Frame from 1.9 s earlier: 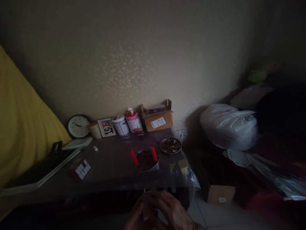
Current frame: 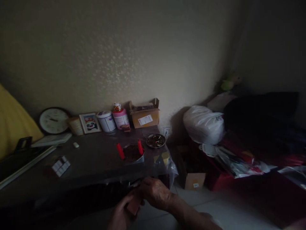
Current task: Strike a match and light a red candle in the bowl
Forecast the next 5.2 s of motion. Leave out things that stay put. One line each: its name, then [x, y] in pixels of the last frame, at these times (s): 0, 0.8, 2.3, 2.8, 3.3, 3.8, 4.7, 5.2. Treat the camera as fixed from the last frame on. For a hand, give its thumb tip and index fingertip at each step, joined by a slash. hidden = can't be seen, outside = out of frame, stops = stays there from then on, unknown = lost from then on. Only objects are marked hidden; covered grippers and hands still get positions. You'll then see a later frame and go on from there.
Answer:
small matchbox: [135, 203] [131, 201] [132, 200] [137, 193] [138, 190] [138, 190] [132, 185] [132, 186]
wooden matchstick: hidden hidden hidden [143, 183] [144, 181] [143, 181] [141, 174] [138, 181]
left hand: [135, 195]/[138, 191] [131, 192]/[136, 186] [132, 191]/[135, 191] [134, 202]/[140, 184] [135, 196]/[139, 184] [135, 194]/[139, 184] [131, 187]/[134, 181] [130, 186]/[133, 181]
right hand: [141, 194]/[139, 194] [144, 189]/[144, 191] [138, 186]/[138, 188] [143, 178]/[145, 178] [144, 178]/[145, 179] [144, 174]/[145, 176] [144, 171]/[145, 172] [141, 181]/[138, 182]

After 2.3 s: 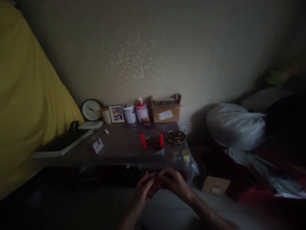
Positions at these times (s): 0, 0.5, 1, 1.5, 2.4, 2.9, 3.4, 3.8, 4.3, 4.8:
small matchbox: [153, 187] [158, 181] [159, 180] [159, 180] [154, 174] [154, 175] [155, 173] [154, 172] [151, 174] [151, 173]
wooden matchstick: hidden [164, 175] [165, 173] [165, 172] [162, 166] [160, 172] [164, 167] [168, 164] [173, 159] [179, 152]
left hand: [154, 179]/[156, 180] [156, 189]/[161, 174] [156, 184]/[160, 174] [156, 182]/[159, 175] [154, 175]/[156, 171] [153, 174]/[155, 171] [151, 172]/[153, 168] [151, 172]/[153, 169] [149, 174]/[151, 171] [149, 172]/[150, 172]
right hand: [159, 176]/[159, 178] [164, 170]/[165, 171] [165, 170]/[165, 171] [166, 167]/[166, 169] [166, 164]/[166, 164] [162, 172]/[159, 172] [162, 171]/[159, 172] [168, 170]/[163, 168] [176, 160]/[173, 160] [185, 152]/[183, 156]

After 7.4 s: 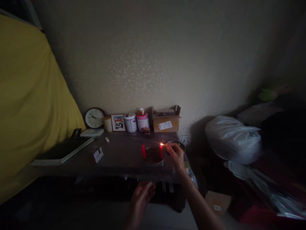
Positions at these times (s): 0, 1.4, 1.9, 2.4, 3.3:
wooden matchstick: [164, 145] [164, 145] [173, 140] [200, 148] [180, 147]
right hand: [168, 144]/[168, 146] [168, 145]/[167, 147] [179, 140]/[178, 144] [200, 149]/[197, 152] [183, 146]/[183, 147]

